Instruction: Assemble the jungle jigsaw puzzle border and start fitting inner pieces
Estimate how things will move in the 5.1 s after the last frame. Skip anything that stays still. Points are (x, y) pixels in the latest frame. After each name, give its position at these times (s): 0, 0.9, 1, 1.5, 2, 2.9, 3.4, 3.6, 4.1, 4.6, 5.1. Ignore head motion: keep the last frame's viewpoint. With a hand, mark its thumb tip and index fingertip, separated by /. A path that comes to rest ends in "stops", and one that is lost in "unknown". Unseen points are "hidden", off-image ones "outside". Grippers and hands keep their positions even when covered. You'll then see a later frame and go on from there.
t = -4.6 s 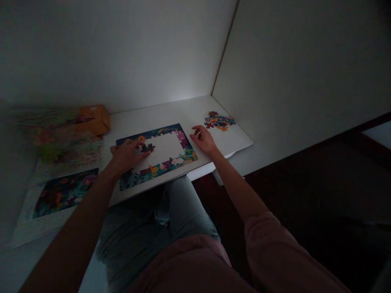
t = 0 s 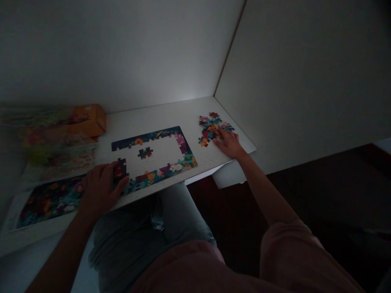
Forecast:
red, teal and navy puzzle piece: (210, 132) (200, 142) (200, 142) (200, 142) (200, 142) (200, 142) (200, 142) (200, 142) (200, 142) (203, 143) (208, 147)
orange puzzle piece: hidden hidden hidden (209, 137) (206, 136) (197, 131) (194, 129) (195, 127) (210, 132) (226, 136) (226, 136)
right hand: (214, 141)/(211, 129) (211, 148)/(205, 137) (212, 146)/(209, 133) (213, 138)/(212, 133) (211, 140)/(203, 131) (195, 128)/(200, 129) (194, 132)/(194, 127) (197, 133)/(198, 126) (203, 134)/(201, 132) (200, 149)/(199, 141) (207, 154)/(208, 143)

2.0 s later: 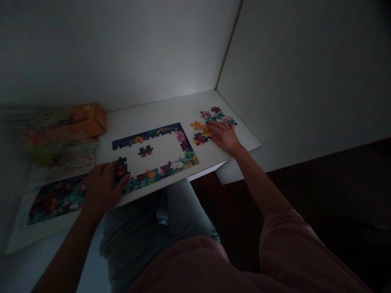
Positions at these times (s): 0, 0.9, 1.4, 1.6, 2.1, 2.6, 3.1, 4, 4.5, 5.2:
red, teal and navy puzzle piece: (200, 138) (200, 138) (200, 138) (200, 138) (200, 138) (204, 140) (209, 144) (204, 138) (127, 180) (118, 155)
orange puzzle piece: (207, 132) (198, 127) (195, 125) (196, 124) (211, 128) (229, 132) stops
left hand: (125, 173)/(122, 160) (124, 174)/(120, 161) (125, 174)/(122, 161) (125, 174)/(121, 161) (125, 173)/(122, 161) (124, 175)/(120, 159) (123, 175)/(117, 161) (124, 173)/(116, 162) (122, 181)/(124, 168) (118, 154)/(117, 149)
right hand: (212, 136)/(204, 127) (196, 124)/(202, 125) (195, 128)/(195, 123) (198, 129)/(199, 122) (204, 130)/(202, 128) (201, 146)/(200, 137) (209, 151)/(209, 139) (196, 150)/(204, 130) (123, 199)/(112, 177) (193, 152)/(192, 142)

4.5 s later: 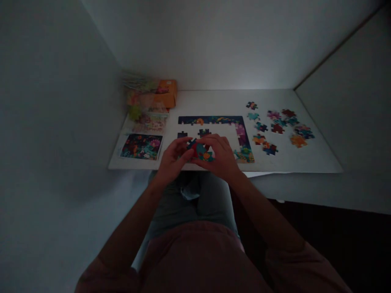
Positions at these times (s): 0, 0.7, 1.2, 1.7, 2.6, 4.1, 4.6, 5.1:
red, teal and navy puzzle piece: (197, 149) (182, 127) (183, 128) (182, 129) (182, 128) (178, 116) (177, 119) (180, 119)
left hand: (194, 148)/(191, 139) (182, 126)/(183, 122) (182, 125)/(182, 125) (182, 125)/(183, 126) (180, 125)/(184, 123) (176, 115)/(172, 112) (178, 119)/(175, 117) (182, 128)/(179, 114)
right hand: (189, 162)/(193, 142) (251, 147)/(252, 137) (251, 148)/(258, 140) (251, 148)/(258, 141) (251, 148)/(258, 142) (251, 147)/(255, 140) stops

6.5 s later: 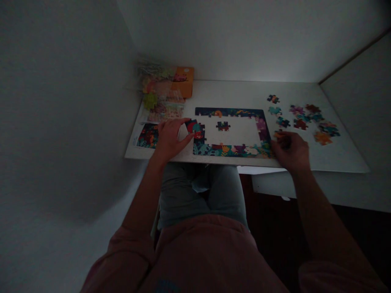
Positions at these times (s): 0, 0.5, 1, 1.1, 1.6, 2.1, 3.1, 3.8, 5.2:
red, teal and navy puzzle piece: (194, 128) (185, 138) stops
dark puzzle piece with red flower: (199, 136) (199, 136) (199, 136) (199, 136) (199, 134) (200, 134) (200, 138) (234, 129) (272, 129)
left hand: (194, 135)/(190, 120) (189, 145)/(190, 135) (196, 141)/(193, 133) (197, 145)/(193, 138) (197, 146)/(195, 141) (196, 146)/(194, 141) (195, 145)/(193, 140) (195, 133)/(195, 124) (196, 121)/(203, 117)
right hand: (272, 144)/(276, 135) (268, 142)/(270, 134) (203, 138)/(207, 132) (205, 140)/(207, 136) (209, 139)/(206, 139) (210, 139)/(207, 138) (208, 142)/(207, 140) (243, 131)/(244, 125) (278, 134)/(287, 128)

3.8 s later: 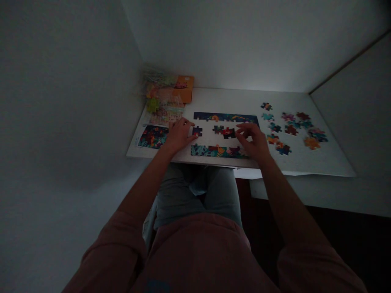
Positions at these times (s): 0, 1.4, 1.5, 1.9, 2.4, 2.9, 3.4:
dark puzzle piece with red flower: (229, 133) (265, 133) (265, 133) (264, 134) (263, 131) (198, 128) (197, 130)
left hand: (194, 136)/(194, 127) (195, 124)/(201, 121) (195, 124)/(201, 121) (195, 126)/(202, 124) (188, 137)/(191, 132) (197, 143)/(199, 131) (199, 145)/(201, 135)
right hand: (236, 134)/(238, 129) (270, 138)/(278, 133) (270, 138)/(278, 133) (270, 138)/(275, 133) (269, 134)/(270, 133) (204, 128)/(206, 129) (204, 130)/(200, 129)

